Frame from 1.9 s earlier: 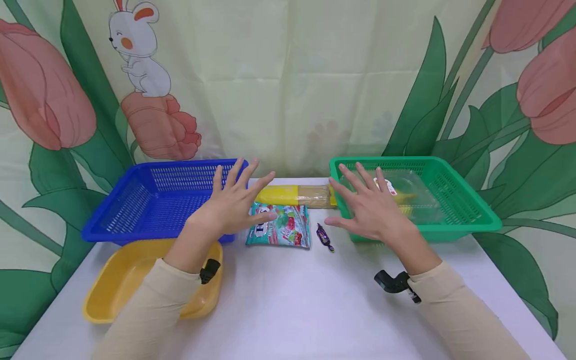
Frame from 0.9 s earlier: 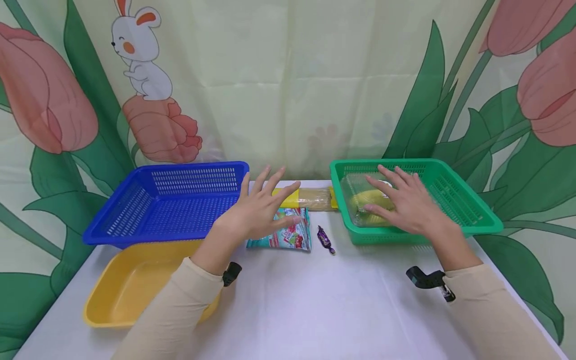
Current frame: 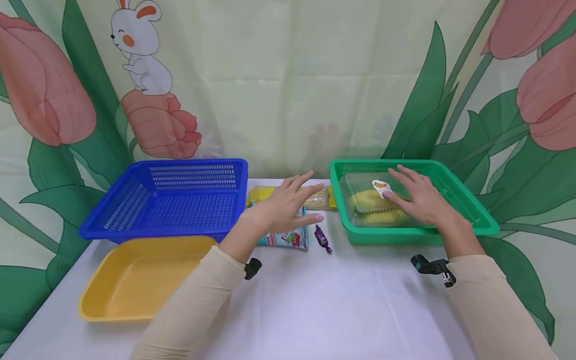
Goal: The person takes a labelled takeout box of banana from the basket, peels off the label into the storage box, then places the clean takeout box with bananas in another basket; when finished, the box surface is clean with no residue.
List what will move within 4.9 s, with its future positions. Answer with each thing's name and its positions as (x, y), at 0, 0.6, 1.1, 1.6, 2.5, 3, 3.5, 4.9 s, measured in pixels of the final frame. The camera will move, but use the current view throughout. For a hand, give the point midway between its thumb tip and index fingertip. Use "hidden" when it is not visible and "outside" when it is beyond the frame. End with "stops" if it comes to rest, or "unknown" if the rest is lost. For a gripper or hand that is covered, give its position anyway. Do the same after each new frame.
clear plastic takeout box of bananas: (387, 199) (387, 199) (387, 199) (387, 199) (386, 197) (387, 194) (391, 187) (349, 201)
white sticker label with banana picture: (383, 188) (383, 188) (383, 188) (383, 188) (383, 190) (384, 186) (391, 178) (358, 182)
left hand: (326, 202) (342, 207) (350, 208) (354, 210) (352, 210) (351, 211) (350, 208) (316, 189)
right hand: (392, 182) (403, 180) (407, 183) (421, 181) (429, 178) (432, 169) (443, 161) (416, 161)

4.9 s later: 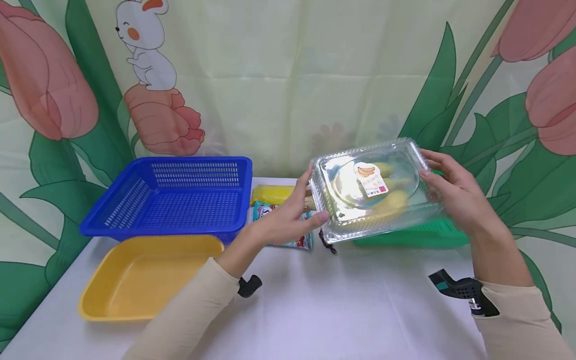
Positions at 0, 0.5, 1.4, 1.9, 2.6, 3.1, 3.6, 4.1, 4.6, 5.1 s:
clear plastic takeout box of bananas: (373, 191) (347, 206) (322, 231) (304, 242) (297, 261) (294, 269) stops
white sticker label with banana picture: (370, 179) (344, 192) (317, 219) (299, 229) (292, 247) (289, 254) (291, 257) stops
left hand: (324, 187) (300, 198) (277, 223) (264, 243) (263, 260) (262, 269) stops
right hand: (427, 161) (395, 176) (373, 202) (352, 229) (347, 260) (341, 268) (342, 272) (344, 267) (330, 264) (322, 267)

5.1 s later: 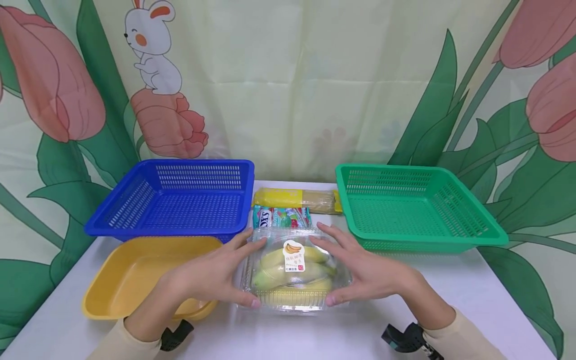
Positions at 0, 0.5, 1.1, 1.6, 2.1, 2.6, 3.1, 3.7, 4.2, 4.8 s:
left hand: (266, 271) (266, 269) (279, 264) (291, 262) (300, 266) (300, 266) (305, 267) (308, 264) (309, 266) (307, 270)

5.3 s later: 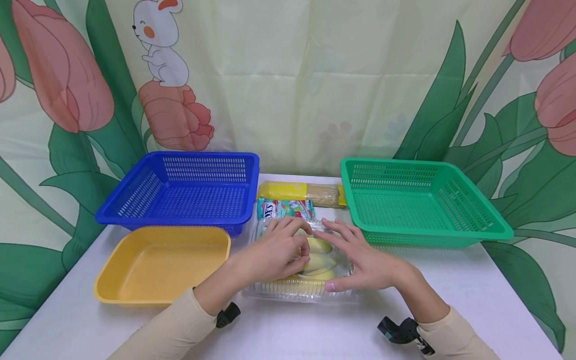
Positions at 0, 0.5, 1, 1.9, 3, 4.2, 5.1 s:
white sticker label with banana picture: hidden (298, 246) (297, 250) (299, 242) hidden (240, 208) (175, 228)
left hand: (309, 261) (296, 251) (305, 261) (301, 251) (289, 231) (234, 218) (167, 236)

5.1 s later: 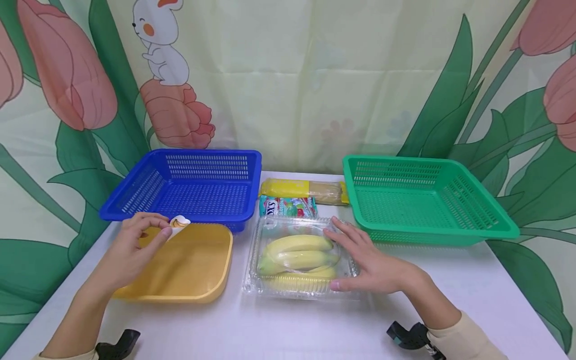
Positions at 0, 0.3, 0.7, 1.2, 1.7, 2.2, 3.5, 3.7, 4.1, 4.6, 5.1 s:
white sticker label with banana picture: (178, 225) (169, 228) (170, 237) (174, 248) (176, 254) (179, 253) (176, 259) (176, 259) (175, 259) (176, 254) (176, 254)
left hand: (170, 233) (162, 236) (164, 246) (170, 255) (173, 262) (180, 264) (183, 270) (183, 272) (181, 275) (188, 265) (207, 251)

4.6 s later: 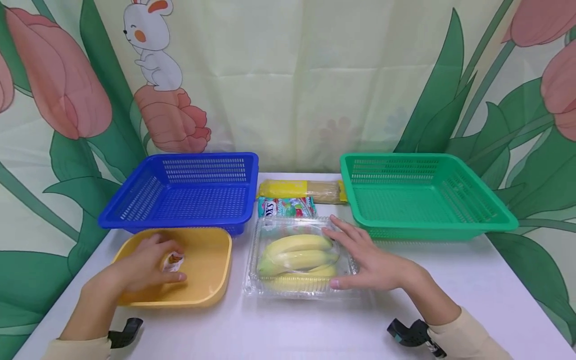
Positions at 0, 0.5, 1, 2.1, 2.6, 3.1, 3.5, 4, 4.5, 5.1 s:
clear plastic takeout box of bananas: (299, 257) (299, 257) (299, 257) (299, 257) (298, 256) (298, 256) (299, 255) (299, 248) (299, 240) (288, 221)
left hand: (188, 269) (206, 255) (226, 255) (253, 251) (264, 254) (268, 258) (268, 256) (265, 253) (264, 246) (252, 235)
right hand: (330, 256) (329, 255) (330, 255) (332, 255) (332, 253) (336, 260) (336, 259) (337, 255) (338, 246) (328, 230)

